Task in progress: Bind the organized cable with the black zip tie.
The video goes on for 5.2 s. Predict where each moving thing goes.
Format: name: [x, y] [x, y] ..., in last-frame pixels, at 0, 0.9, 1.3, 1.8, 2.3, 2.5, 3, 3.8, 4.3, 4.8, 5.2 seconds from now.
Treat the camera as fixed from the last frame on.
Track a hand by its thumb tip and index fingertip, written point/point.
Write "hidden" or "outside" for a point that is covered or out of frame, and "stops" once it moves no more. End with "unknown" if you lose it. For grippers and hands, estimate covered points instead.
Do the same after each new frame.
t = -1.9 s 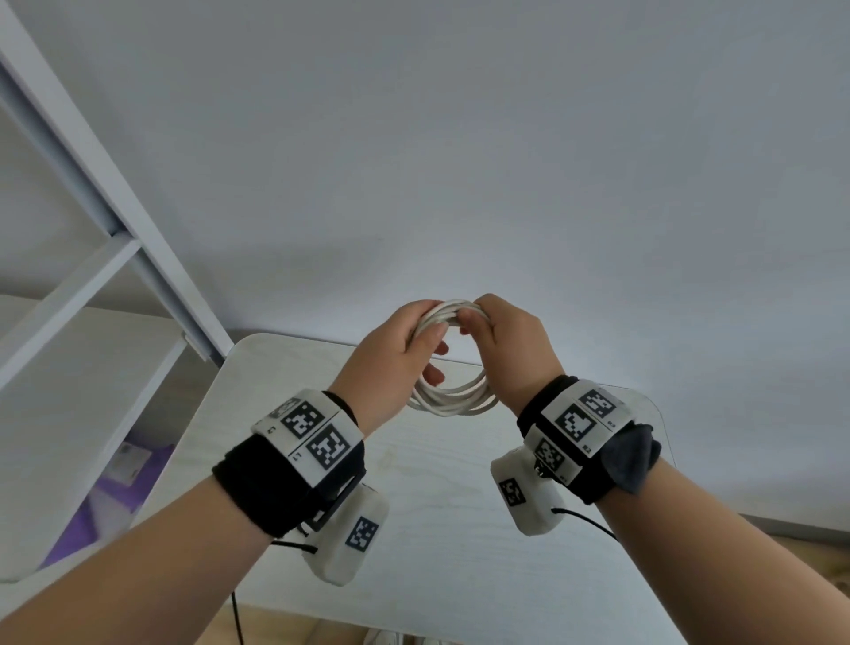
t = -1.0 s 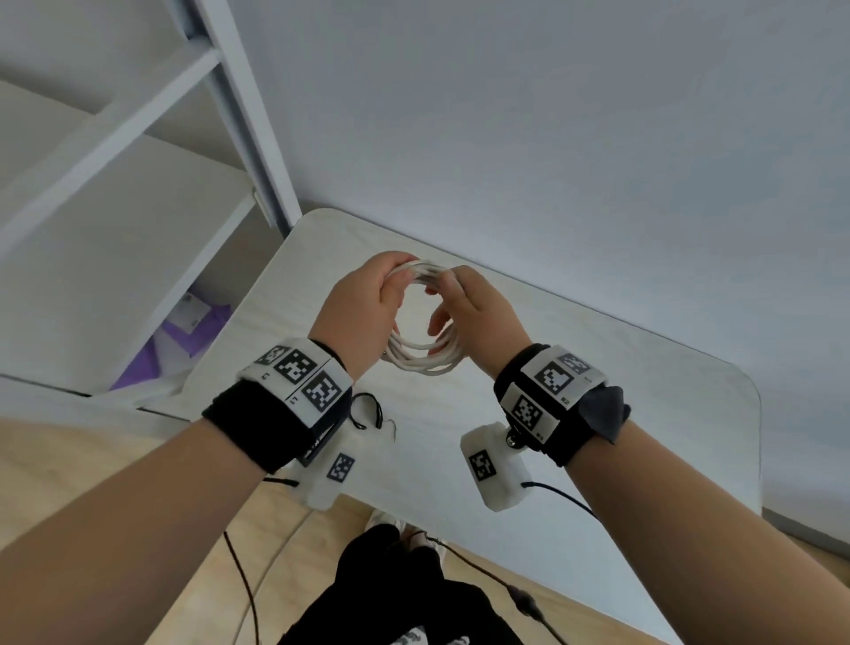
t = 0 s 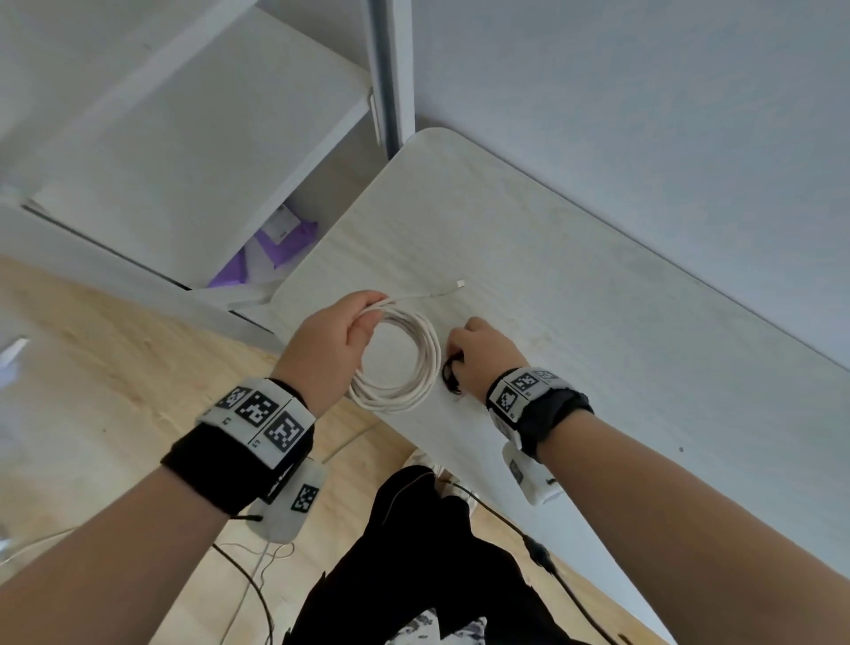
coiled white cable: [394, 356] [595, 350] [764, 383] outside [800, 401] [808, 404] [794, 339] [798, 323] [804, 340] [843, 353] [849, 348]
black strap tie: [452, 374] [674, 260] outside outside outside outside outside outside outside outside outside
left hand: [377, 304]/[389, 295] [623, 263]/[650, 285] [840, 267]/outside outside outside outside [831, 226]/outside [844, 213]/outside outside outside outside
right hand: [458, 351]/[450, 351] [627, 259]/[629, 252] [785, 253]/[842, 260] [821, 294]/outside [840, 286]/outside [842, 274]/outside [799, 350]/[833, 278] outside [838, 323]/outside outside outside

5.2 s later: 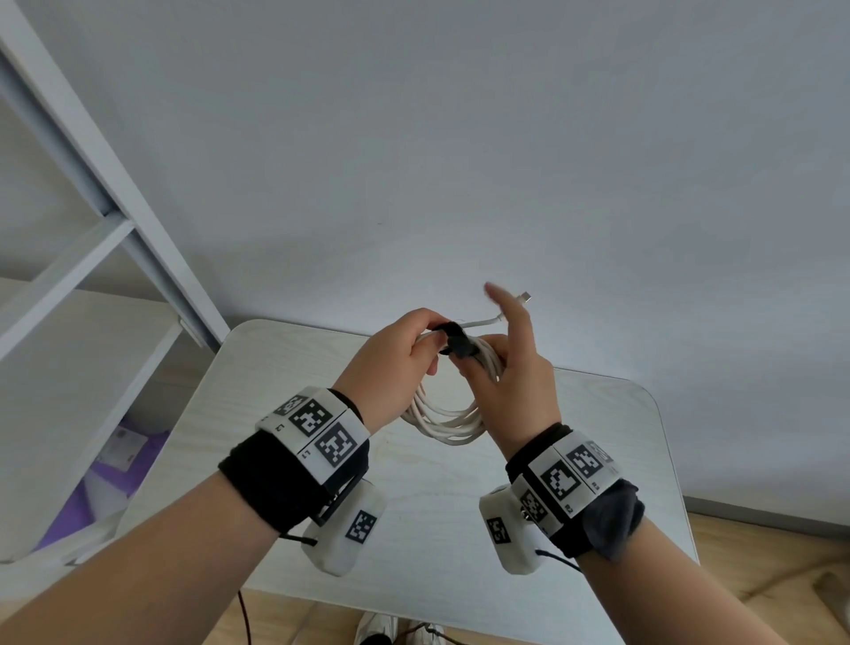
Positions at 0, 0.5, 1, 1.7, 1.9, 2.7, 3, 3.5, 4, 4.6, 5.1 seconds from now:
coiled white cable: [450, 387] [446, 398] [452, 427] [457, 451] [461, 450] [456, 456] [452, 443] [446, 410] [449, 406] [455, 420] [457, 428]
black strap tie: [456, 340] [452, 350] [445, 378] [473, 389] [477, 386] [479, 378] [470, 371] [452, 359] [450, 367] [467, 364] [474, 369]
left hand: [441, 326]/[457, 329] [447, 336]/[458, 347] [458, 365]/[468, 386] [467, 384]/[467, 381] [466, 381]/[473, 379] [480, 386]/[475, 393] [472, 377]/[456, 388] [458, 342]/[448, 350] [456, 339]/[449, 345] [472, 347]/[463, 349] [475, 357]/[472, 363]
right hand: [455, 348]/[482, 286] [461, 353]/[464, 352] [454, 377]/[456, 379] [467, 391]/[466, 377] [469, 385]/[471, 370] [490, 351]/[456, 334] [480, 349]/[458, 329] [463, 378]/[450, 360] [456, 370]/[448, 351] [457, 366]/[456, 333] [443, 387]/[436, 371]

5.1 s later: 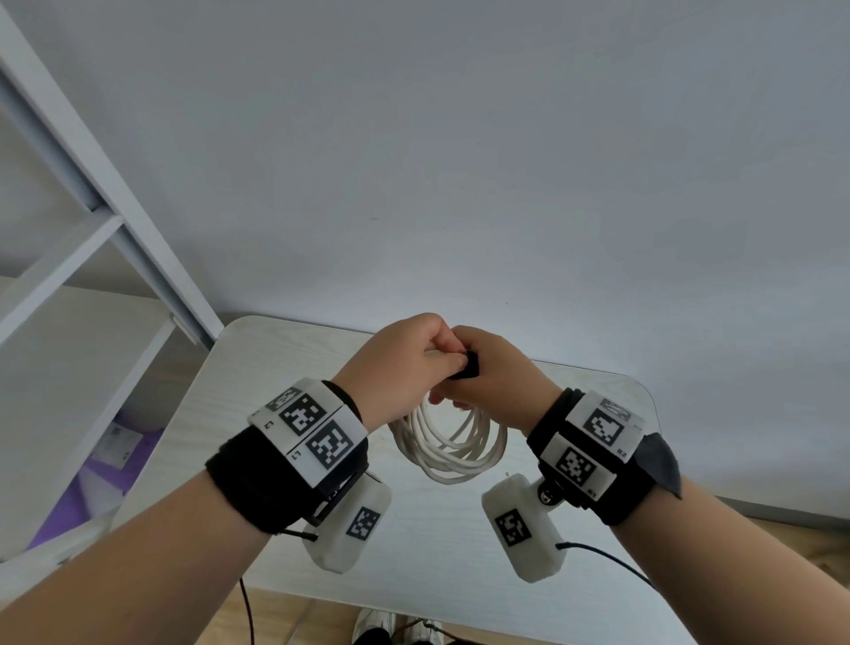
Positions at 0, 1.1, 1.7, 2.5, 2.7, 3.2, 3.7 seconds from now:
coiled white cable: [449, 424] [443, 435] [445, 416] [446, 429] [434, 449] [428, 457] [428, 457]
black strap tie: [466, 364] [468, 383] [455, 363] [452, 393] [439, 413] [434, 427] [434, 426]
left hand: [467, 353]/[465, 358] [467, 367]/[466, 374] [447, 351]/[437, 351] [442, 398]/[443, 381] [422, 418]/[431, 400] [415, 424]/[416, 418] [426, 426]/[419, 410]
right hand: [435, 383]/[429, 367] [455, 361]/[436, 368] [455, 358]/[460, 335] [451, 398]/[446, 388] [439, 419]/[433, 409] [434, 430]/[429, 424] [430, 431]/[434, 408]

